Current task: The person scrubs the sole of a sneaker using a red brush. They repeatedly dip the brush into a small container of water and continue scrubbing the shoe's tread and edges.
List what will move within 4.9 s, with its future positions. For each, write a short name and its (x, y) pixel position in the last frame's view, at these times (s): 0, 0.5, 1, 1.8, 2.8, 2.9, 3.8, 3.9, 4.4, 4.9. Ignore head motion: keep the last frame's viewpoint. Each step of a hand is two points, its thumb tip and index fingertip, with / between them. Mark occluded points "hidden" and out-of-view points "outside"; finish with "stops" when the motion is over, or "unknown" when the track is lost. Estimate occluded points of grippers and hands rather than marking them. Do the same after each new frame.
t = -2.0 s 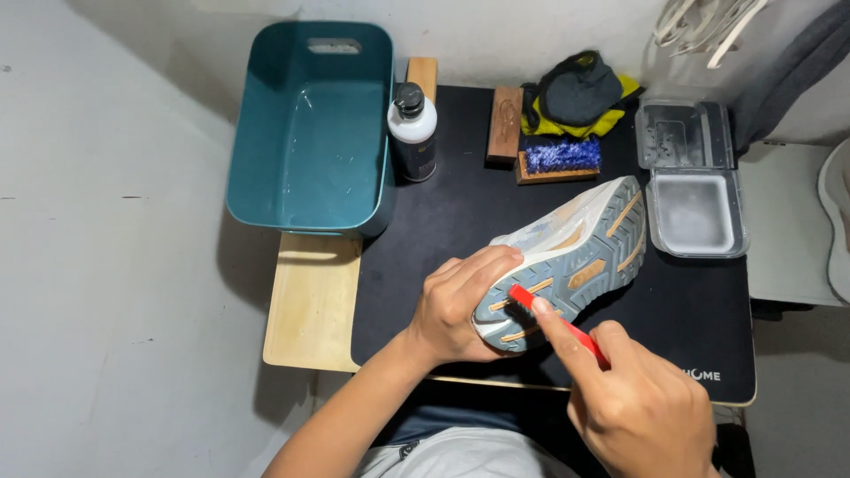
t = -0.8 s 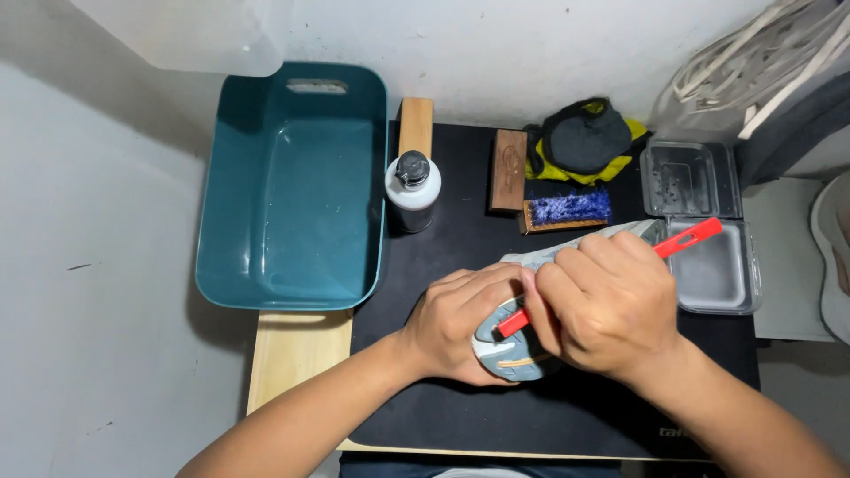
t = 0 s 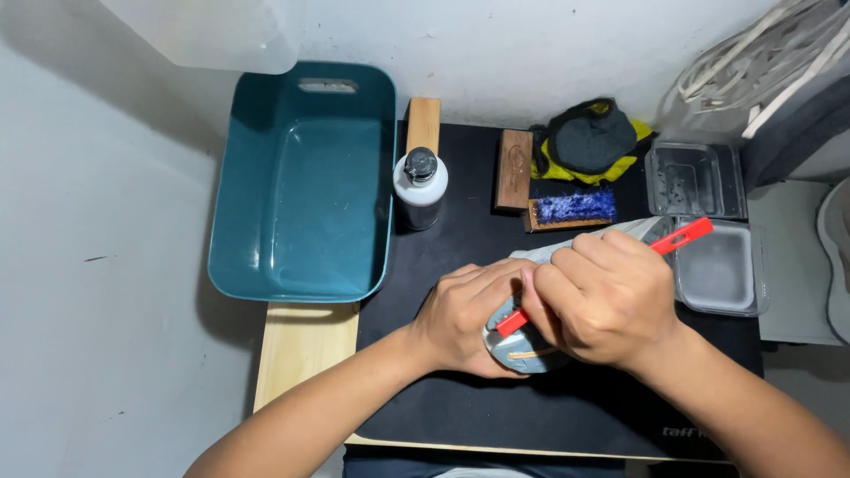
white sneaker with grey-blue and orange sole: (531, 303) (547, 294) (569, 308) (571, 306) (530, 303) (525, 307) (534, 296) (541, 303) (557, 293) (547, 311)
red brush: (604, 276) (613, 313) (799, 302) (765, 309) (595, 307) (604, 290) (591, 312) (632, 305) (615, 335) (645, 319)
left hand: (547, 354)/(532, 281) (523, 375)/(513, 284) (526, 378)/(517, 284) (526, 376)/(519, 283) (532, 387)/(520, 290) (526, 377)/(516, 283) (526, 373)/(511, 286) (523, 371)/(509, 283) (532, 367)/(525, 303) (532, 379)/(519, 297)
right hand: (525, 268)/(567, 300) (533, 297)/(580, 335) (800, 275)/(805, 258) (764, 275)/(759, 254) (527, 303)/(553, 318) (541, 285)/(566, 303) (522, 283)/(556, 323) (564, 272)/(598, 321) (525, 304)/(570, 349) (556, 285)/(603, 335)

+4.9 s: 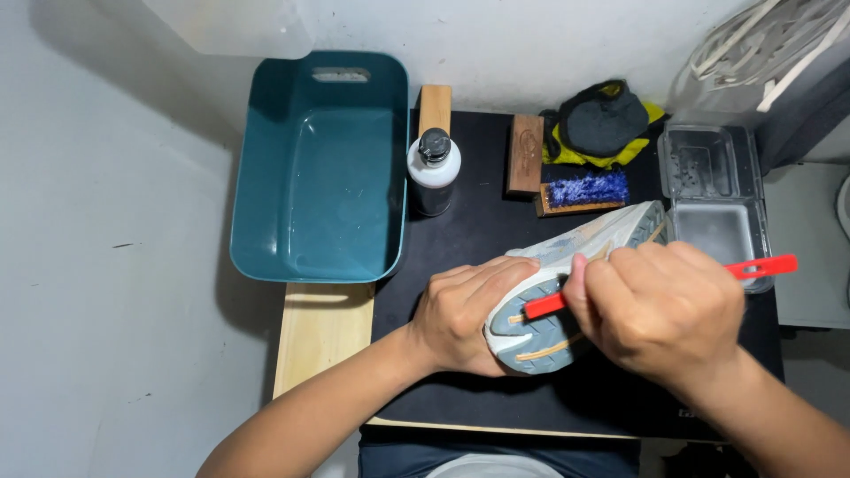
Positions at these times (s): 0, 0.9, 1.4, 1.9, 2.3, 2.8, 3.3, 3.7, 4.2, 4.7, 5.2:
white sneaker with grey-blue and orange sole: (560, 281) (576, 285) (583, 286) (593, 305) (655, 328) (657, 332) (644, 338) (647, 323) (643, 325) (632, 324) (628, 333)
red brush: (659, 285) (643, 309) (659, 323) (694, 378) (762, 385) (844, 332) outside (821, 349) outside outside outside
left hand: (546, 348)/(532, 268) (555, 351)/(534, 270) (557, 357)/(538, 261) (559, 387)/(548, 281) (638, 404)/(631, 314) (654, 403)/(657, 310) (648, 405)/(646, 308) (643, 397)/(648, 319) (645, 399)/(645, 303) (626, 380)/(637, 289) (634, 383)/(658, 290)
right hand: (570, 255)/(617, 304) (585, 279)/(616, 326) (667, 304)/(652, 310) (689, 343)/(683, 390) (675, 349)/(708, 399) (737, 305)/(765, 350) (740, 267)/(782, 321) (701, 337)/(748, 377) (733, 281)/(778, 345) (723, 250)/(751, 286) (730, 285)/(772, 329)

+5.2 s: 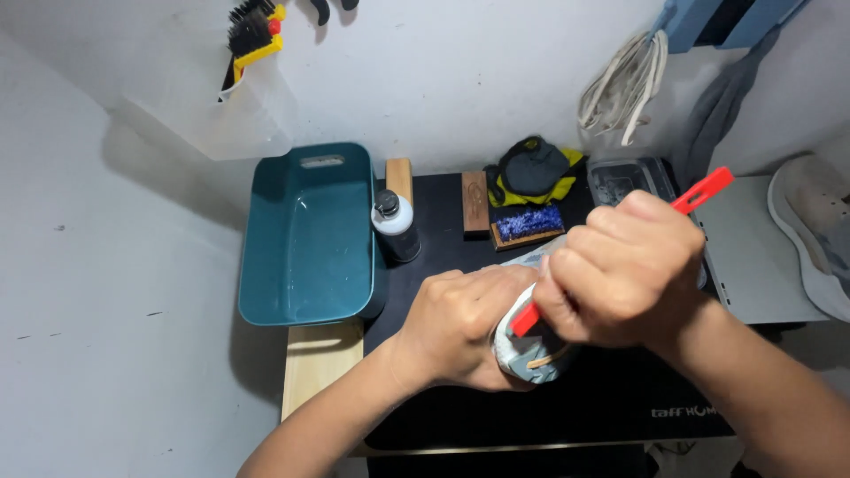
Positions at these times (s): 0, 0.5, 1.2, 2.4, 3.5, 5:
white sneaker with grey-blue and orange sole: (529, 316) (546, 307) (551, 298) (549, 288) (568, 285) (510, 317)
red brush: (622, 251) (658, 248) (661, 228) (647, 252) (671, 298) (609, 313)
left hand: (541, 356)/(542, 280) (563, 345)/(570, 265) (567, 334)/(575, 260) (562, 334)/(569, 257) (565, 349)/(540, 263) (488, 374)/(490, 284)
right hand: (545, 257)/(592, 286) (578, 253)/(622, 282) (584, 227)/(624, 263) (576, 257)/(624, 289) (636, 270)/(672, 322) (570, 300)/(607, 340)

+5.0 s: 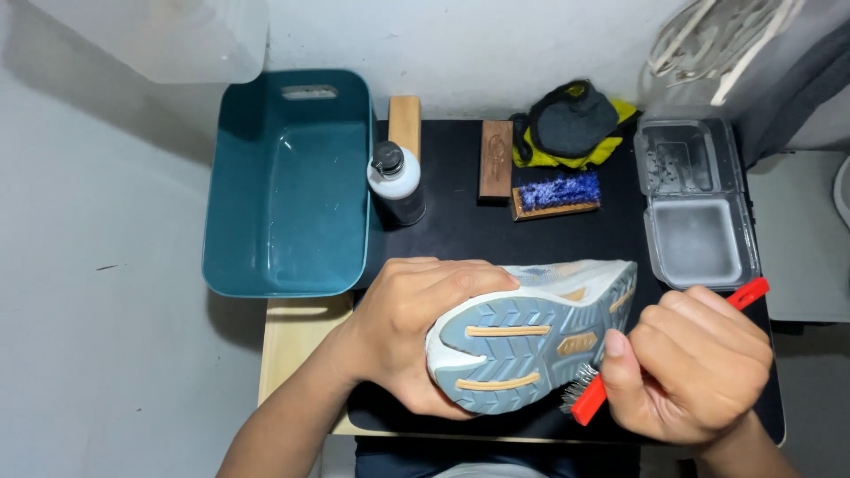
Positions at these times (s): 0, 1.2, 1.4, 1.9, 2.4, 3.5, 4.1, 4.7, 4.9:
white sneaker with grey-blue and orange sole: (531, 335) (523, 384) (531, 375) (540, 365) (542, 365) (499, 358) (546, 355) (558, 360) (559, 360)
red brush: (669, 351) (512, 257) (525, 224) (535, 207) (531, 238) (532, 254) (532, 239) (541, 240) (545, 239)
left hand: (496, 402)/(511, 289) (457, 403)/(477, 326) (461, 395)/(482, 324) (468, 392)/(487, 311) (470, 394)/(491, 316) (472, 403)/(483, 315) (480, 381)/(486, 304) (485, 383)/(493, 310) (486, 380)/(494, 307)
right hand: (619, 329)/(657, 380) (469, 288)/(516, 299) (481, 252)/(514, 262) (495, 229)/(531, 240) (492, 271)/(527, 277) (493, 288)/(529, 293) (504, 271)/(527, 276) (510, 261)/(542, 275) (516, 262)/(544, 276)

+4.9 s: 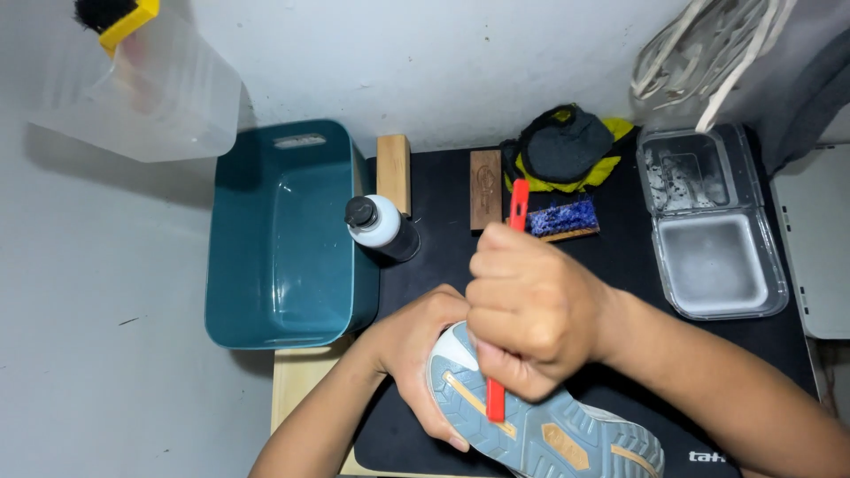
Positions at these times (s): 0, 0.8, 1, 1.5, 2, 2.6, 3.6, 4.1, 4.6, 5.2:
white sneaker with grey-blue and orange sole: (539, 420) (577, 375) (581, 366) (560, 356) (565, 356) (567, 362) (574, 373) (576, 374) stops
red brush: (507, 300) (582, 208) (596, 202) (591, 192) (584, 201) (592, 190) (580, 236) (607, 203) (615, 195) (614, 200)
left hand: (463, 441)/(473, 360) (534, 367)/(554, 274) (534, 336)/(561, 248) (488, 270)/(543, 245) (486, 261)/(546, 255) (494, 260)/(549, 260) (501, 272)/(550, 273) (499, 281)/(553, 272) stops
right hand: (475, 329)/(511, 337) (525, 211)/(578, 242) (539, 207)/(596, 238) (536, 201)/(584, 232) (527, 217)/(575, 241) (542, 198)/(581, 224) (531, 262)/(564, 279) (547, 217)/(592, 248) (557, 204)/(601, 235) (554, 209)/(598, 240)

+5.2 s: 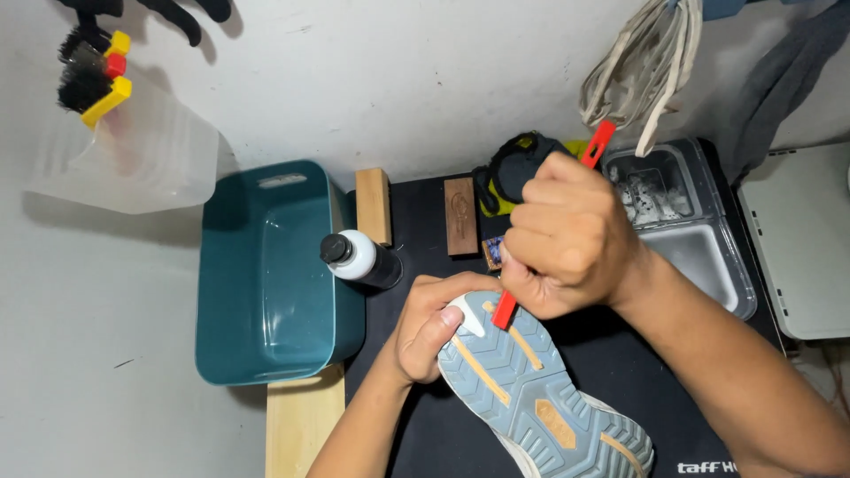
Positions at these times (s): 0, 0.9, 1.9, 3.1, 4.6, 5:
white sneaker with grey-blue and orange sole: (539, 396) (540, 399) (510, 410) (539, 402) (515, 429) (516, 421)
red brush: (554, 226) (539, 254) (572, 225) (645, 219) (735, 345) (725, 321)
left hand: (461, 310)/(516, 298) (461, 312)/(512, 299) (442, 382)/(508, 355) (459, 300)/(507, 292) (437, 326)/(491, 309) (439, 323)/(491, 306)
right hand: (498, 238)/(545, 263) (492, 279)/(533, 294) (524, 221)/(571, 261) (641, 190)/(693, 246) (754, 324)/(770, 381) (736, 305)/(753, 333)

